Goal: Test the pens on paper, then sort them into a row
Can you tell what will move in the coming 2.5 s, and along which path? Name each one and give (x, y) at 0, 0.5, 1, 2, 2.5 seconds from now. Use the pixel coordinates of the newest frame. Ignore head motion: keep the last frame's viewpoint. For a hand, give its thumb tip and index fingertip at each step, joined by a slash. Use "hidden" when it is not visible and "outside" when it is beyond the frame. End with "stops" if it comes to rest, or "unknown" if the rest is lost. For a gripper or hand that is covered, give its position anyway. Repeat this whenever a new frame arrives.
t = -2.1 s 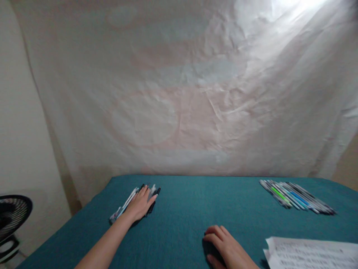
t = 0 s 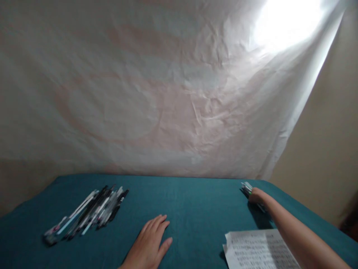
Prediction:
bunch of assorted pens: (255, 199) (178, 239) (145, 230) (106, 219) (105, 217)
green pen: hidden hidden hidden (115, 221) (123, 213)
left hand: (169, 241)/(171, 224) (176, 217)/(182, 214) unknown
right hand: (244, 190)/(245, 188) (178, 235)/(174, 220) outside/(154, 229) outside/(156, 255) outside/(156, 260)

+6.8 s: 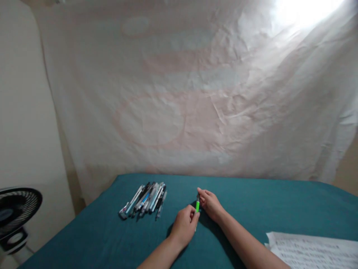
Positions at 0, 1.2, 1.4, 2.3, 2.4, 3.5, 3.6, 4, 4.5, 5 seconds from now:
green pen: (197, 207) (199, 207) (200, 208) (200, 207) (200, 207) (199, 207) (199, 207) (199, 207) (198, 209) (185, 215)
left hand: (198, 213)/(199, 217) (200, 210)/(200, 215) (200, 210)/(200, 215) (199, 210)/(199, 214) (199, 210)/(199, 214) (199, 210)/(200, 213) (200, 210)/(200, 214) (199, 208)/(199, 212) (197, 210)/(199, 210) (182, 216)/(183, 217)
right hand: (200, 189)/(201, 195) (201, 189)/(200, 191) (202, 188)/(202, 193) (200, 190)/(199, 191) (201, 189)/(198, 191) (200, 189)/(199, 192) (200, 190)/(200, 194) (200, 190)/(200, 193) (204, 188)/(202, 188) (204, 187)/(203, 188)

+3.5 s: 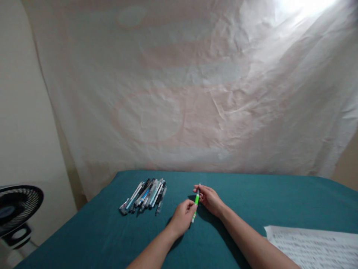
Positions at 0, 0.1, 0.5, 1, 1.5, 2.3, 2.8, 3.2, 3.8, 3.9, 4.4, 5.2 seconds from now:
green pen: (196, 203) (197, 203) (196, 203) (195, 206) (179, 213) (180, 186) stops
thin ink refill: hidden hidden hidden hidden (192, 204) (192, 203) (196, 196) (186, 194) (192, 196) (191, 197) (193, 191) (175, 188)
left hand: (198, 206)/(198, 209) (198, 206)/(198, 209) (197, 204)/(198, 208) (196, 205)/(197, 206) (181, 212)/(181, 213) (181, 188)/(179, 188) (198, 199)/(198, 201) (187, 199)/(186, 202) (193, 200)/(192, 203) (191, 201)/(190, 205) (195, 194)/(195, 200) (175, 186)/(172, 184)

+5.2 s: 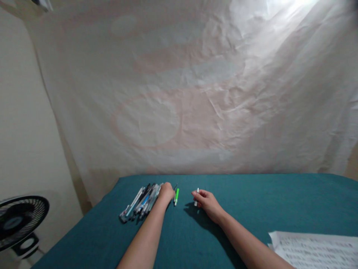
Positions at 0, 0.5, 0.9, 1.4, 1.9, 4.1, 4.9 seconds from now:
white-tipped pen section: (197, 197) (189, 197) (180, 194) (178, 195) (178, 195) hidden hidden
clear gray pen: hidden hidden hidden hidden hidden (187, 228) (189, 203)
right hand: (195, 193)/(194, 197) (186, 191)/(188, 196) (179, 189)/(182, 188) (184, 202)/(183, 200) (182, 227)/(178, 227) (192, 202)/(191, 207) (195, 199)/(189, 204)

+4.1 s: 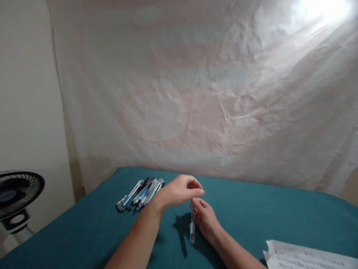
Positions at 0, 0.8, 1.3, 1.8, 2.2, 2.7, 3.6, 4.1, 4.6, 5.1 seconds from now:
clear gray pen: (193, 223) (194, 199) (194, 198) (197, 198) (196, 201) (195, 203) (197, 204) (196, 211) (196, 211) (197, 214)
translucent pen grip section: hidden hidden hidden hidden hidden hidden (195, 188) (191, 184) (187, 181) (181, 185)
left hand: (203, 195)/(203, 194) (193, 181)/(196, 182) (194, 182)/(194, 182) (197, 184)/(199, 183) (198, 186)/(195, 187) (197, 188)/(196, 186) (195, 189)/(197, 187) (194, 184)/(192, 184) (190, 179)/(188, 180) (184, 188)/(182, 186)

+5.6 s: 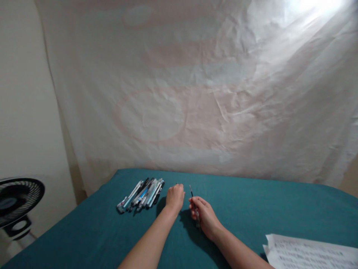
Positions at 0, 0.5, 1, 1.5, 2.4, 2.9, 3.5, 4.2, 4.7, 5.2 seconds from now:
clear gray pen: (196, 211) (196, 212) (196, 213) (197, 213) (196, 209) (197, 212) (184, 199) (185, 198) (183, 199) (182, 198)
black ink refill: (192, 194) (192, 194) (193, 194) (193, 194) (189, 186) (184, 188) (174, 186) hidden hidden hidden
left hand: (184, 193)/(184, 192) (186, 188)/(186, 188) (194, 185)/(194, 189) (186, 192)/(186, 190) (187, 178)/(189, 181) (187, 189)/(187, 187) (175, 187)/(174, 185) (164, 188)/(165, 185) (160, 190)/(160, 189) (157, 187)/(158, 187)
right hand: (194, 198)/(191, 202) (194, 198)/(191, 202) (195, 198)/(192, 201) (195, 197)/(192, 201) (194, 197)/(190, 200) (194, 202)/(191, 196) (187, 190)/(187, 190) (188, 191)/(189, 190) (185, 191)/(186, 189) (183, 188)/(186, 188)

